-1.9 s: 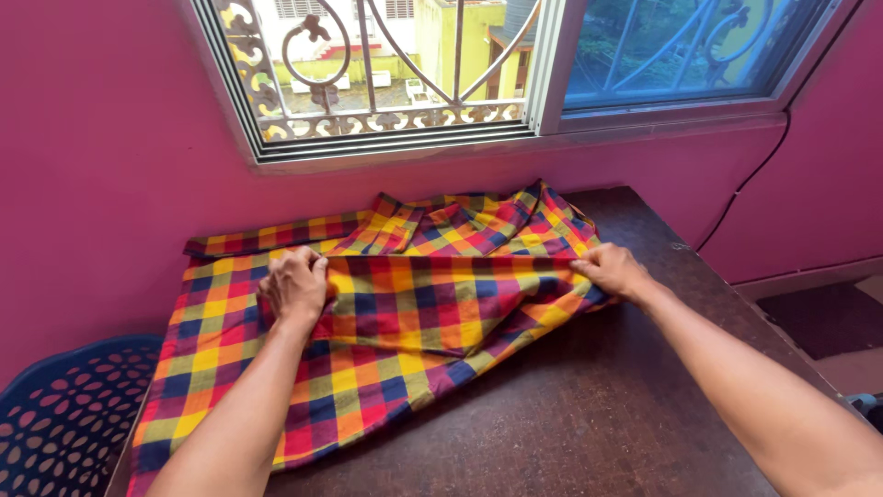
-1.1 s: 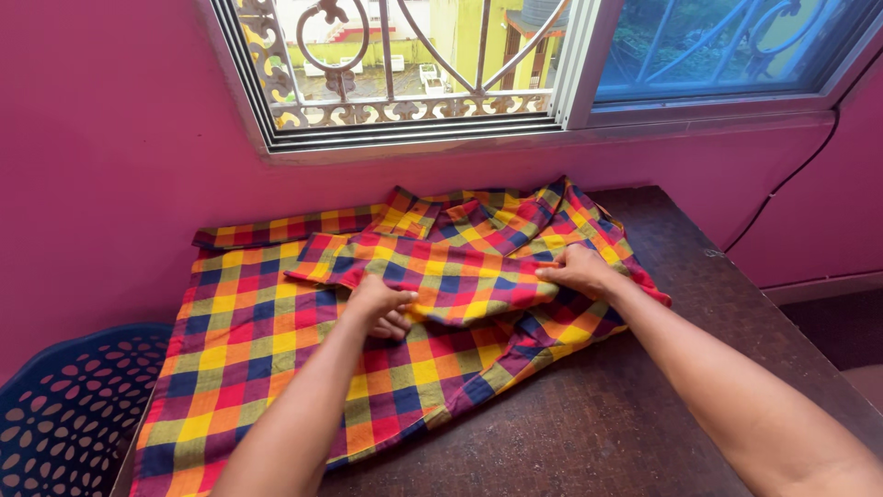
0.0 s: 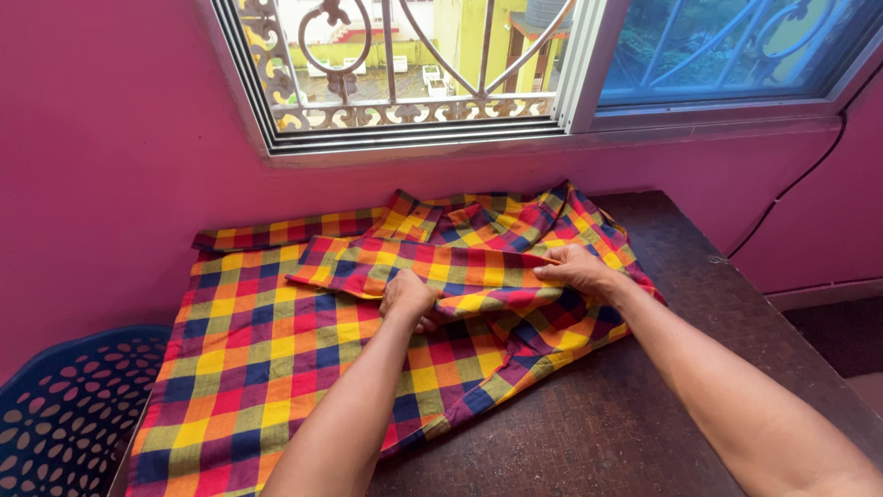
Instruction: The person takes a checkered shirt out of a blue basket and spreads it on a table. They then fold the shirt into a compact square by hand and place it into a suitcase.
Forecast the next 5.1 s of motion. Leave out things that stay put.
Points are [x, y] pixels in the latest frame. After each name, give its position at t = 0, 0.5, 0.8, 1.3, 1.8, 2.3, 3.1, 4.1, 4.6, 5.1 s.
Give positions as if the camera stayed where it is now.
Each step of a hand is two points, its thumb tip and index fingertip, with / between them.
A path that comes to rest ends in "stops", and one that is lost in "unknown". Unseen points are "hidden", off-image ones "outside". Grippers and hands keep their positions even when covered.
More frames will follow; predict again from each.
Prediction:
red, yellow and navy checkered shirt: [397, 318] [404, 319] [401, 308] [399, 308] [401, 306] [401, 302] [402, 300] [403, 295] [406, 298] [399, 309]
left hand: [442, 291]/[432, 301] [436, 276]/[437, 287] [444, 304]/[439, 320] [467, 353]/[452, 349] [435, 360]/[415, 355] [391, 364]/[373, 359] [276, 364]/[255, 347] [297, 352]/[235, 332] [299, 357]/[234, 336] [319, 360]/[290, 327]
right hand: [536, 273]/[537, 271] [542, 252]/[558, 231] [502, 340]/[482, 332] [506, 337]/[501, 327] [498, 321]/[497, 308] [487, 333]/[486, 320] [477, 326]/[490, 308] [419, 369]/[417, 328] [458, 363]/[458, 321] [497, 347]/[509, 302]

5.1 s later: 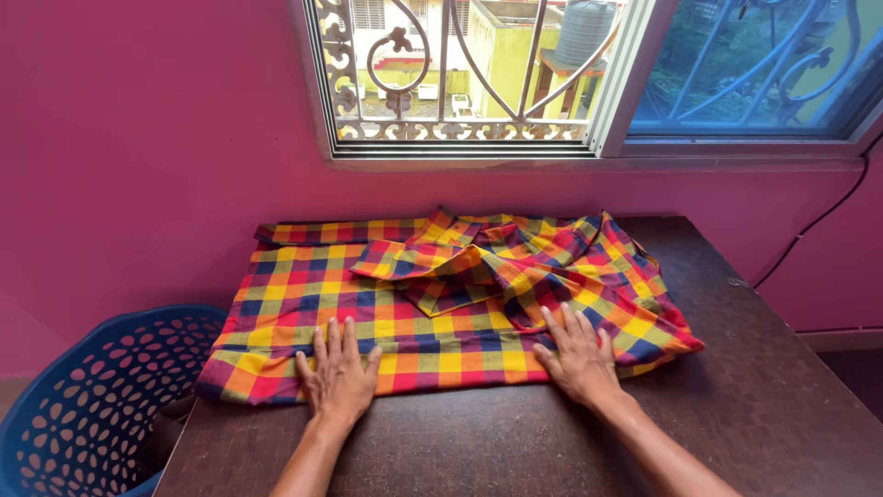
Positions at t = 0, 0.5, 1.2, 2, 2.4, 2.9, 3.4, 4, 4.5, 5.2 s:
red, yellow and navy checkered shirt: [447, 306] [479, 306] [474, 313] [480, 310] [474, 316] [477, 312] [480, 308] [480, 303] [479, 299] [515, 301]
left hand: [374, 346]/[348, 315] [396, 324]/[368, 295] [416, 265]/[409, 270] [399, 205]/[398, 199] [502, 266]/[508, 260] [516, 338]/[515, 334] [469, 294]/[470, 293] [280, 322]/[257, 327] [272, 343]/[243, 346] [332, 328]/[311, 305]
right hand: [535, 348]/[548, 307] [583, 338]/[596, 314] [566, 301]/[559, 301] [515, 315]/[514, 287] [558, 246]/[530, 263] [550, 290]/[560, 271] [512, 319]/[515, 291] [453, 328]/[469, 293] [439, 332]/[455, 297] [511, 323]/[525, 290]

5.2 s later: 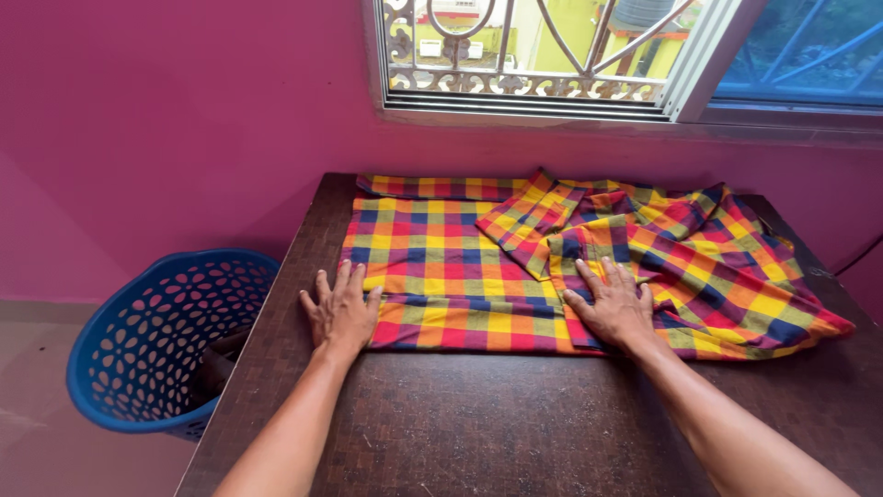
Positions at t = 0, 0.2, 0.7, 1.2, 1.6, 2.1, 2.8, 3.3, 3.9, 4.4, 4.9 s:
red, yellow and navy checkered shirt: [573, 271] [596, 272] [603, 271] [605, 275] [618, 270] [624, 275] [591, 287] [600, 281] [593, 281] stops
left hand: [379, 288]/[358, 264] [402, 286]/[380, 262] [391, 287]/[366, 293] [388, 252]/[383, 249] [501, 242]/[490, 233] [478, 253]/[477, 240] [390, 232]/[371, 225] [423, 211]/[399, 206] [412, 199]/[394, 198] [405, 192]/[405, 199] [400, 188]/[401, 198]
right hand: [565, 294]/[582, 260] [587, 294]/[603, 262] [553, 297]/[572, 265] [506, 259]/[523, 243] [463, 207]/[491, 199] [497, 220]/[488, 242] [373, 360]/[385, 298] [389, 332]/[388, 317] [391, 333]/[396, 320] [386, 331]/[393, 327] [404, 308]/[417, 303]

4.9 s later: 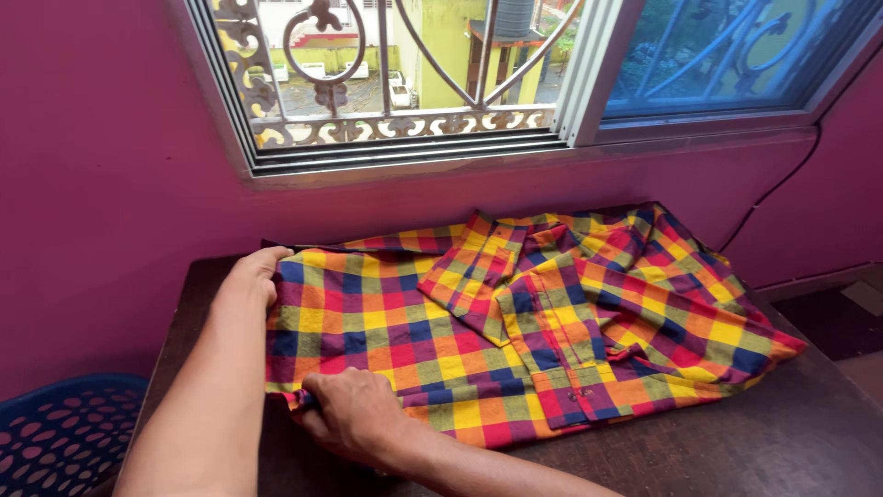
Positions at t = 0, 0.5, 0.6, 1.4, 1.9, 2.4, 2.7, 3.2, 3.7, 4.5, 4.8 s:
red, yellow and navy checkered shirt: [513, 329] [543, 316] [550, 319] [601, 319] [593, 311] [578, 316] [550, 323] [524, 330] [494, 332] [485, 321] [488, 321]
left hand: [291, 247]/[294, 256] [331, 170]/[333, 169] [356, 160]/[352, 165] [569, 153]/[567, 145] [612, 239]/[610, 199] [584, 276]/[571, 246] [552, 284]/[532, 261] [484, 291]/[457, 273] [441, 301]/[405, 290] [425, 337]/[415, 324] [416, 331]/[385, 319]
right hand: [298, 412]/[316, 399] [419, 327]/[416, 318] [457, 309]/[457, 304] [722, 302]/[716, 318] [729, 334]/[766, 310] [625, 358]/[648, 321] [616, 361]/[629, 318] [585, 321]/[597, 301] [531, 345]/[541, 316] [528, 433]/[512, 346] [526, 378]/[532, 322]

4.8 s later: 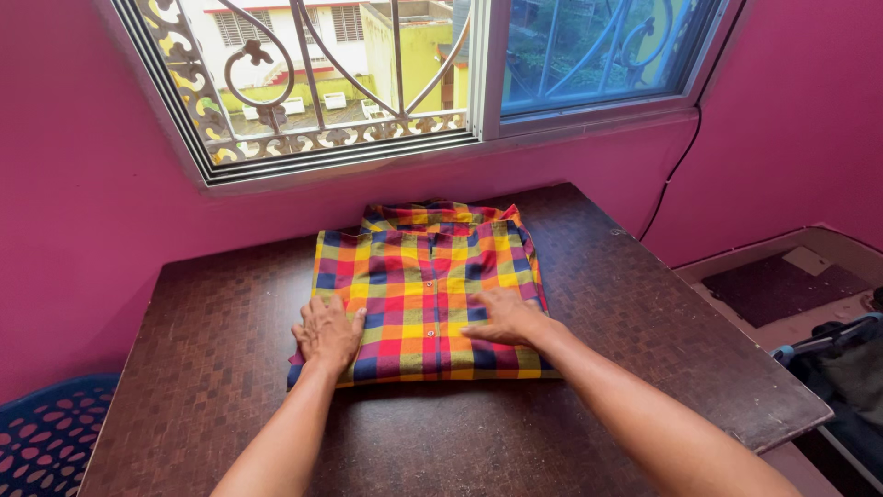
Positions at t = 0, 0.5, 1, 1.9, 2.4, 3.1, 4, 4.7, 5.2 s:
red, yellow and navy checkered shirt: [425, 297] [423, 298] [412, 304] [398, 306] [402, 309] [401, 313] [399, 312] [396, 317] [397, 310]
left hand: [364, 313]/[337, 305] [387, 302]/[356, 272] [467, 276]/[449, 264] [457, 274]/[443, 248] [445, 270]/[424, 244] [443, 261]/[419, 241] [459, 264]/[450, 239] [443, 276]/[435, 251] [434, 282]/[425, 258]
right hand: [455, 339]/[465, 294] [509, 291]/[545, 277] [487, 270]/[495, 252] [441, 330]/[452, 307] [485, 341]/[451, 303] [454, 324]/[458, 311] [445, 319]/[460, 278] [440, 315]/[452, 275] [437, 320]/[448, 279]

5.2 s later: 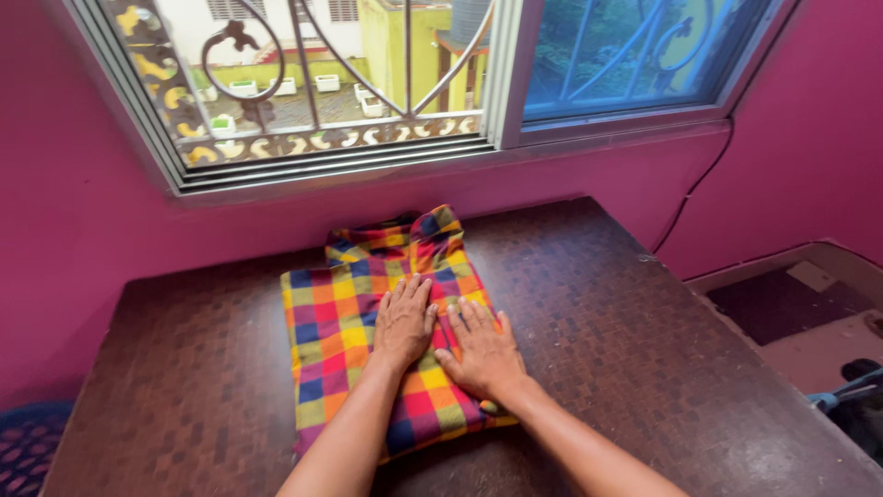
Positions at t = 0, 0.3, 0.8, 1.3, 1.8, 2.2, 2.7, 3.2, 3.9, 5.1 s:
red, yellow and navy checkered shirt: [393, 338] [395, 337] [373, 343] [396, 336] [406, 338] [408, 337] stops
left hand: [435, 306]/[426, 278] [361, 322]/[338, 294] [304, 336]/[283, 339] [347, 329]/[319, 304] [378, 293]/[373, 299] [377, 309]/[370, 272] [377, 288]/[342, 275] [383, 275]/[352, 231] [404, 278]/[389, 255] [353, 363]/[380, 330]
right hand: [438, 354]/[451, 305] [411, 350]/[430, 299] [360, 374]/[374, 324] [353, 378]/[355, 334] [382, 319]/[388, 315] [389, 338]/[402, 279] [376, 349]/[396, 303] [385, 369]/[395, 308] [397, 319]/[399, 289] [487, 359]/[450, 330]

